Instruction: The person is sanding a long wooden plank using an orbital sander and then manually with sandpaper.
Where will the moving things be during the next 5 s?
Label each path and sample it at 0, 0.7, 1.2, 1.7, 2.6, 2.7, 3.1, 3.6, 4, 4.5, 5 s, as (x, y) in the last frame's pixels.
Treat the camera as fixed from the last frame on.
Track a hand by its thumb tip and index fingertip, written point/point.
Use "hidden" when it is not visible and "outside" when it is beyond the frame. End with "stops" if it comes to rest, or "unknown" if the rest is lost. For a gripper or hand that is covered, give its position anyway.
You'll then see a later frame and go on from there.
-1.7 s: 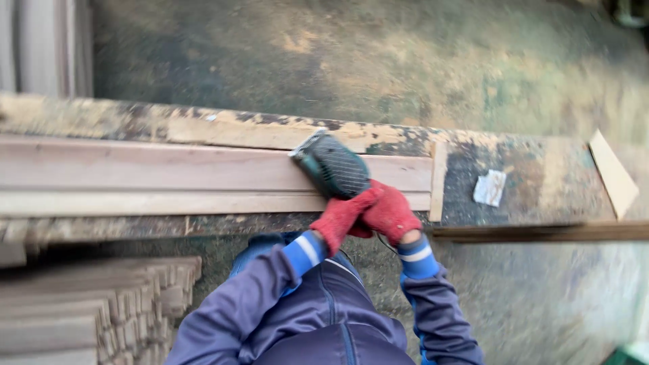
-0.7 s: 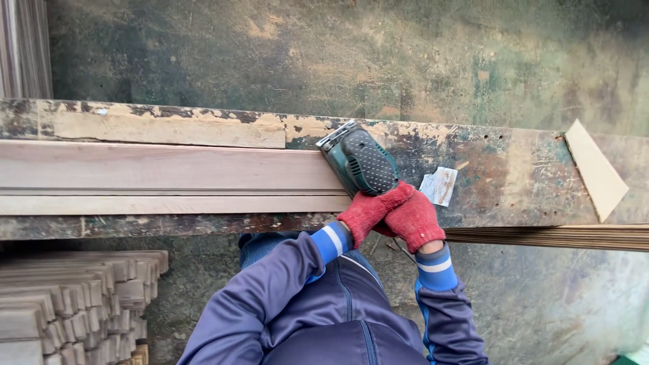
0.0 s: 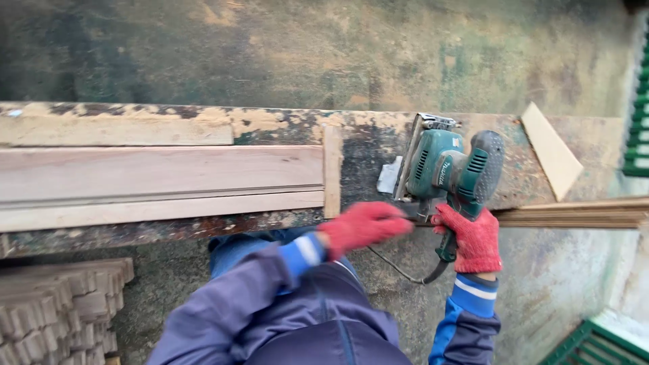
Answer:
green orbital sander: (452, 170) (469, 182) stops
small folded white sandpaper: (389, 176) (389, 176) (367, 180) (218, 239) (269, 179) (268, 176) (287, 179) (302, 179) (261, 155) (225, 152) (245, 171)
left hand: (401, 227)/(399, 216) (248, 189)/(258, 184) (261, 218)/(240, 184) (218, 249)/(220, 242) (37, 152)/outside (38, 153)/outside (38, 154)/outside (38, 153)/outside (38, 153)/outside (34, 152)/outside (35, 153)/outside
right hand: (437, 205)/(447, 205) (459, 192)/(467, 180) (373, 187)/(386, 170) (204, 265)/(213, 225) (242, 184)/(250, 175) (241, 186)/(252, 173) (262, 183)/(267, 174) (274, 186)/(284, 175) (243, 165)/(245, 154) (223, 165)/(217, 152) (232, 184)/(231, 170)

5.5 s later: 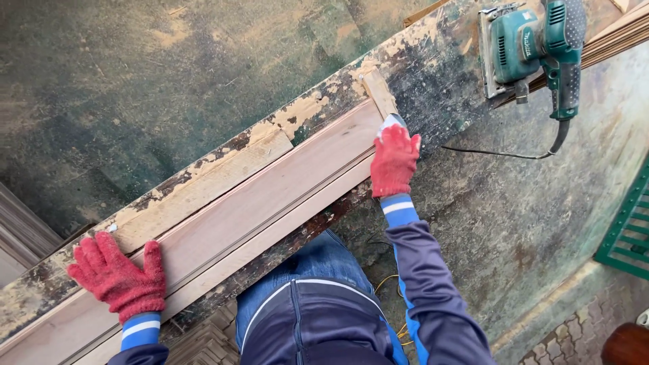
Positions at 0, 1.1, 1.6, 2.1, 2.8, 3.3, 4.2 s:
small folded white sandpaper: (392, 127) (361, 129) (367, 111) (381, 99) (380, 130) (364, 130) (323, 170)
right hand: (375, 139)/(384, 136) (347, 148)/(352, 140) (346, 134)/(352, 119) (362, 115)/(372, 108) (366, 142)/(376, 135) (350, 142)/(362, 131) (322, 174)/(326, 160)

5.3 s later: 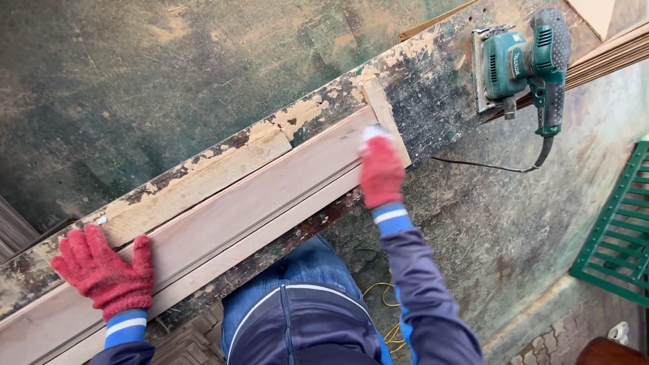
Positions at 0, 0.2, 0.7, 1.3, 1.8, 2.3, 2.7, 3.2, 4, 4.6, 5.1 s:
small folded white sandpaper: (374, 137) (351, 155) (345, 162) (299, 185) (325, 189) (287, 207) (64, 320) (80, 291) (265, 215) (245, 203) (287, 175)
left hand: (143, 238)/(92, 227) (143, 239)/(92, 229) (144, 239)/(88, 230) (142, 241)/(79, 231) (16, 307)/outside (15, 310)/outside (15, 311)/outside (14, 313)/outside (12, 313)/outside (11, 314)/outside (23, 312)/outside
right hand: (360, 154)/(362, 143) (344, 166)/(350, 160) (335, 172)/(342, 169) (288, 199)/(294, 187) (305, 202)/(314, 193) (271, 222)/(276, 213) (90, 330)/(72, 318) (105, 299)/(98, 284) (249, 235)/(248, 223) (229, 222)/(228, 214) (275, 192)/(274, 184)

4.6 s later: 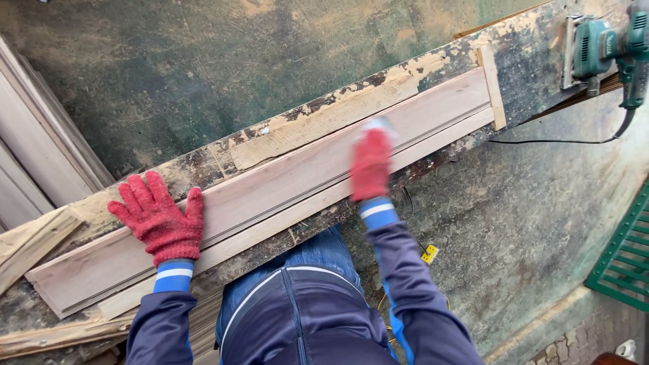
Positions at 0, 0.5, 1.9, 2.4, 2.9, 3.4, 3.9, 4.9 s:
small folded white sandpaper: (377, 130) (415, 110) (370, 136) (302, 175) (320, 162) (385, 134) (375, 112) (398, 118)
left hand: (197, 191)/(148, 172) (198, 195)/(149, 185) (254, 203)/(199, 216) (253, 202)/(200, 216) (255, 200)/(197, 213) (257, 198)/(198, 211) (254, 201)/(199, 214) (258, 205)/(205, 218)
right hand: (358, 148)/(359, 140) (398, 126)/(399, 119) (391, 148)/(370, 146) (326, 187)/(304, 183) (343, 179)/(321, 174) (400, 156)/(379, 149) (390, 133)/(370, 126) (397, 143)/(391, 130)

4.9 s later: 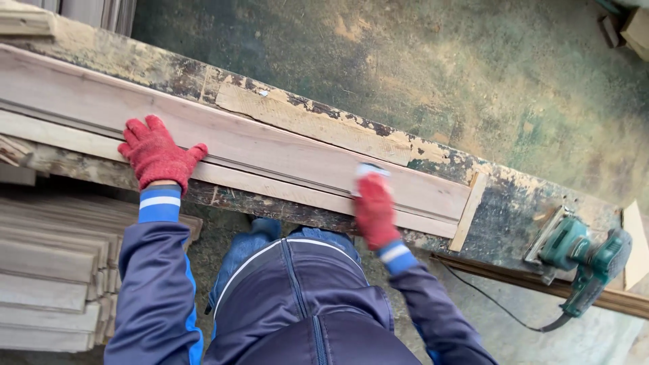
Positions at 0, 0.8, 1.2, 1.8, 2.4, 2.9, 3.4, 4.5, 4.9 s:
small folded white sandpaper: (371, 174) (298, 170) (473, 202) (442, 203) (461, 190) (436, 180) (404, 172) (398, 175) (419, 200)
left hand: (204, 149)/(150, 121) (210, 157)/(163, 128) (293, 176)/(241, 142) stops
right hand: (356, 193)/(358, 179) (291, 195)/(294, 172) (451, 211)/(460, 200) (428, 224)/(427, 203) (440, 206)/(446, 187) (421, 196)/(428, 179) (394, 189)/(400, 174) (387, 196)/(394, 177) (408, 222)/(410, 203)

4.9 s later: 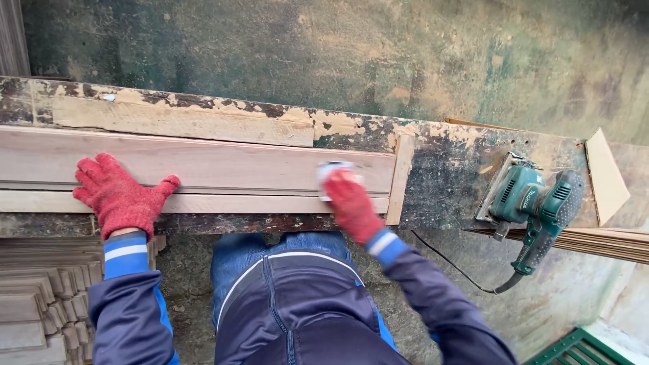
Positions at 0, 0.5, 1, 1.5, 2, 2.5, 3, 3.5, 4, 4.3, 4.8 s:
small folded white sandpaper: (337, 174) (317, 176) (324, 179) (354, 171) (388, 177) (356, 178) (184, 171) outside outside (140, 177) outside
left hand: (175, 180)/(97, 156) (176, 180)/(99, 157) (175, 180)/(97, 156) (174, 181)/(97, 157) (175, 181)/(96, 158) (149, 200)/(86, 211) (116, 262)/(76, 278) outside outside outside outside
right hand: (329, 200)/(325, 179) (314, 202)/(309, 180) (320, 204)/(314, 182) (336, 193)/(337, 173) (368, 197)/(373, 179) (354, 209)/(344, 190) (204, 201)/(180, 190) outside outside (146, 206)/(130, 183) outside

